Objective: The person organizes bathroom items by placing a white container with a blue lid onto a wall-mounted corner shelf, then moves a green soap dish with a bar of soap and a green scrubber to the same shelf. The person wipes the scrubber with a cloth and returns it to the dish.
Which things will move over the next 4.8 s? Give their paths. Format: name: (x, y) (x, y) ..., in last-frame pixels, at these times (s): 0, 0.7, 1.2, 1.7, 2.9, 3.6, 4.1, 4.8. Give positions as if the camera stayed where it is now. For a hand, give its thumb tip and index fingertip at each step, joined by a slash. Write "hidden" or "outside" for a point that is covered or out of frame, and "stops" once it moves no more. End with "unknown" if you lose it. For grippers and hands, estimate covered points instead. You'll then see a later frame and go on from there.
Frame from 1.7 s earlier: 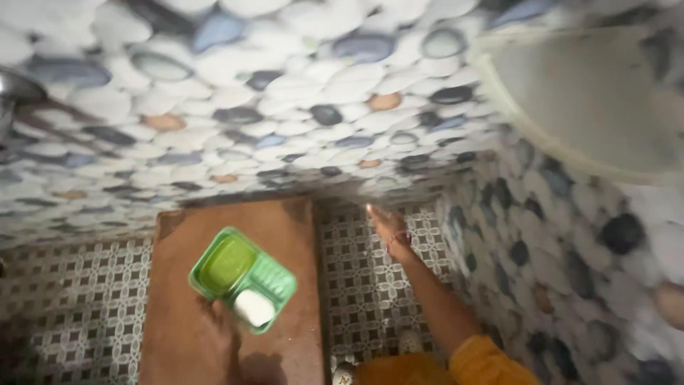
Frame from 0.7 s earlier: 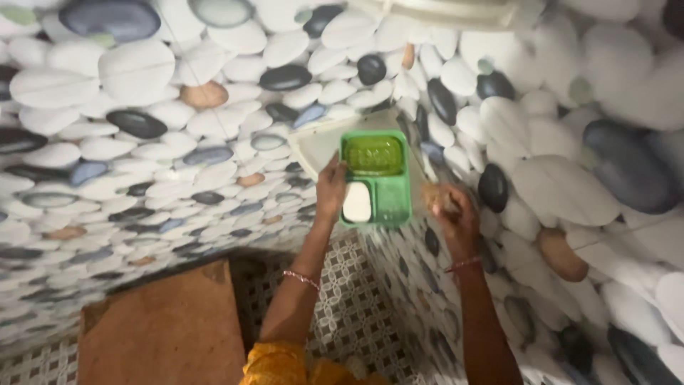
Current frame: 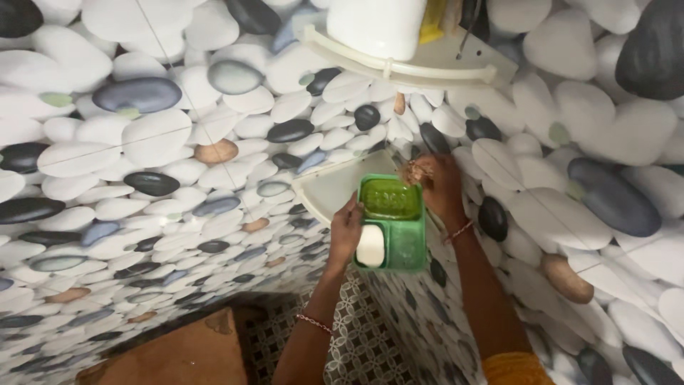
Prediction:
green soap dish with white soap bar: (391, 222) (371, 206) (358, 187) (371, 187) (372, 198) (379, 203) (402, 206) (404, 213)
olive green soap tray insert: (390, 198) (367, 183) (350, 165) (352, 165) (349, 180) (358, 183) (383, 195) (377, 189)
brown patterned cloth: (418, 171) (414, 190) (408, 224) (431, 226) (443, 224) (444, 232) (381, 242) (376, 228)
left hand: (361, 204)/(357, 190) (337, 194)/(332, 180) (323, 183)/(316, 170) (339, 188)/(327, 176) (325, 214)/(350, 187) (338, 213)/(361, 188) (363, 226)/(385, 213) (358, 230)/(388, 205)
right hand: (420, 178)/(417, 165) (415, 196)/(411, 190) (416, 245)/(405, 236) (432, 218)/(441, 204) (430, 225)/(443, 204) (435, 235)/(436, 221) (382, 247)/(371, 229) (369, 236)/(368, 215)

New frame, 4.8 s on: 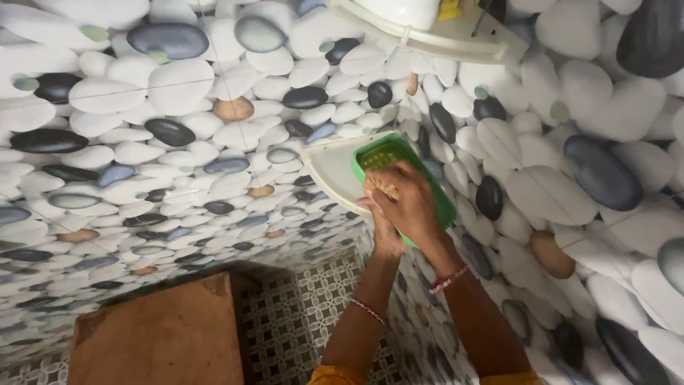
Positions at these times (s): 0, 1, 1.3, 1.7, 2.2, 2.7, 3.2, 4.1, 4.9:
green soap dish with white soap bar: (406, 184) (394, 214) (388, 207) (387, 200) (385, 201) (378, 200) (386, 208) (400, 223) (383, 177)
olive green soap tray insert: (383, 159) (378, 187) (371, 181) (366, 178) (361, 178) (368, 175) (386, 181) (410, 196) (376, 153)
brown patterned cloth: (381, 185) (393, 157) (410, 148) (377, 173) (365, 181) (413, 170) (435, 187) (401, 165) (396, 232)
left hand: (362, 196)/(392, 176) (376, 220)/(388, 205) (360, 212)/(377, 201) (368, 208)/(357, 179) (368, 208)/(355, 181) (336, 192)/(340, 186) (355, 187)/(356, 178) (377, 194)/(383, 191) (351, 167)/(346, 159)
right hand: (373, 192)/(374, 172) (384, 163)/(381, 157) (402, 150)/(402, 134) (368, 175)/(369, 165) (364, 180)/(362, 177) (410, 168)/(405, 154) (438, 191)/(428, 180) (416, 181)/(402, 177) (411, 212)/(402, 205)

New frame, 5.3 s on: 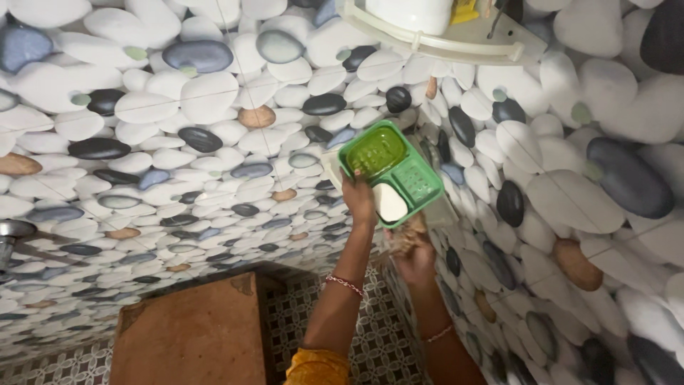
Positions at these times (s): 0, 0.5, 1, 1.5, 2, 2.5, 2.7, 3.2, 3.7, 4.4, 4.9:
olive green soap tray insert: (375, 152) (366, 153) (366, 161) (381, 163) (388, 157) (389, 156) (389, 156) (388, 154) (386, 153) stops
brown patterned cloth: (407, 235) (408, 231) (424, 223) (419, 233) (417, 219) (422, 214) (426, 212) (414, 216) (424, 214) (428, 185) (421, 182)
left hand: (357, 169)/(342, 164) (354, 173)/(338, 171) (352, 177)/(334, 177) (371, 170)/(354, 161) (376, 166)/(380, 167) (410, 224)/(403, 210) (407, 228)/(407, 214) (390, 205)/(381, 195) (389, 203)/(380, 194) (381, 202)/(374, 196) (381, 203)/(373, 198)
right hand: (415, 225)/(408, 207) (409, 227)/(414, 217) (424, 216)/(427, 207) (423, 221)/(419, 218) (420, 205)/(420, 199) (423, 213)/(430, 205) (431, 207)/(439, 201) (413, 203)/(410, 198) (422, 199)/(420, 195) (432, 188)/(427, 176) (422, 184)/(413, 179)

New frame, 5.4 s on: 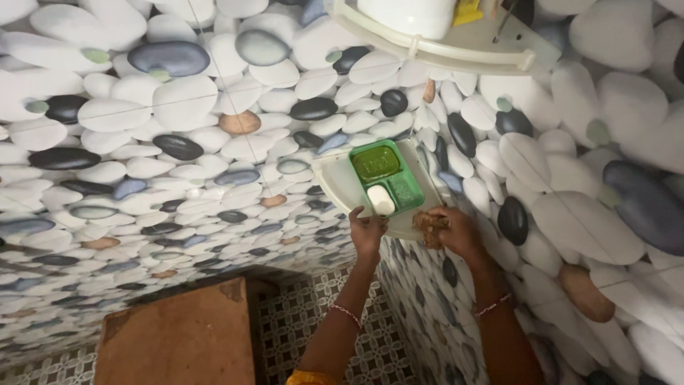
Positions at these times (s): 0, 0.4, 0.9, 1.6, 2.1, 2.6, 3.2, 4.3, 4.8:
brown patterned cloth: (429, 225) (412, 220) (353, 199) (362, 164) (372, 173) (377, 184) (375, 200) (347, 161) (398, 131)
left hand: (377, 216)/(363, 208) (389, 227)/(380, 215) (354, 212)/(350, 195) (356, 171)/(361, 162) (363, 177)/(370, 168) (368, 188)/(374, 184) (371, 199)/(372, 193) (371, 194)/(357, 179) (368, 190)/(360, 176)
right hand: (433, 230)/(429, 214) (408, 221)/(422, 216) (411, 217)/(427, 206) (416, 206)/(425, 198) (420, 204)/(430, 193) (422, 202)/(428, 192) (402, 203)/(422, 182) (357, 167)/(344, 160) (397, 136)/(394, 130)

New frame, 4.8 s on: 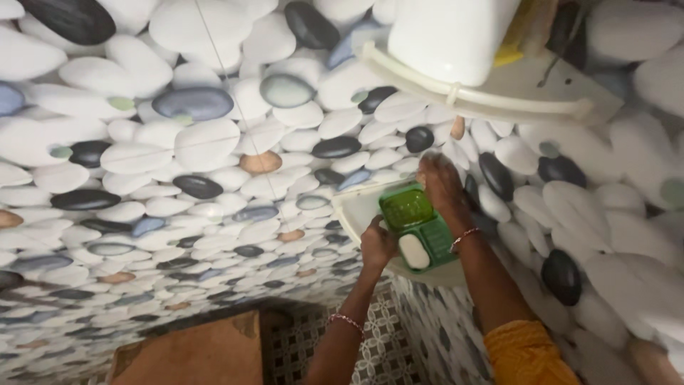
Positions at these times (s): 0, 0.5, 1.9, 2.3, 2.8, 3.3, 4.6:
brown patterned cloth: (426, 168) (445, 214) (462, 249) (435, 262) (431, 267) (451, 253) (432, 262)
left hand: (393, 230)/(385, 214) (392, 232)/(385, 216) (389, 225)/(381, 207) (385, 224)/(378, 206) (390, 223)/(379, 203) (390, 224)/(376, 202) (388, 234)/(382, 215)
right hand: (426, 174)/(422, 167) (440, 203)/(441, 206) (467, 251)/(463, 240) (429, 266)/(429, 256) (432, 263)/(432, 258) (445, 253)/(446, 246) (431, 266)/(428, 260)

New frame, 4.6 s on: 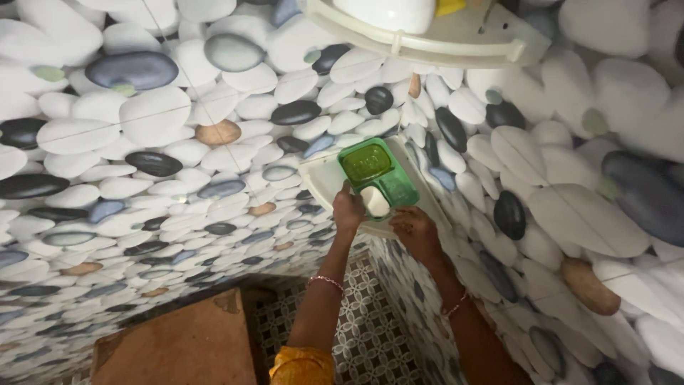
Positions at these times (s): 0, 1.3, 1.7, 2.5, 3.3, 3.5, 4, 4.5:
olive green soap tray insert: (368, 161) (366, 163) (367, 163) (370, 163) (365, 160) (361, 162) (332, 211) (313, 229)
brown patterned cloth: (400, 219) (394, 175) (394, 199) (404, 148) (364, 162) (363, 166) (340, 224) (308, 242)
left hand: (357, 199)/(350, 181) (356, 196)/(348, 177) (355, 195)/(346, 177) (357, 195)/(351, 174) (358, 194)/(353, 176) (359, 193)/(353, 178) (298, 205)/(326, 182) (287, 236)/(301, 196)
right hand: (399, 223)/(396, 218) (397, 180)/(389, 172) (394, 203)/(388, 196) (406, 150)/(405, 138) (360, 178)/(359, 166) (361, 178)/(365, 167) (337, 250)/(330, 242) (314, 256)/(305, 246)

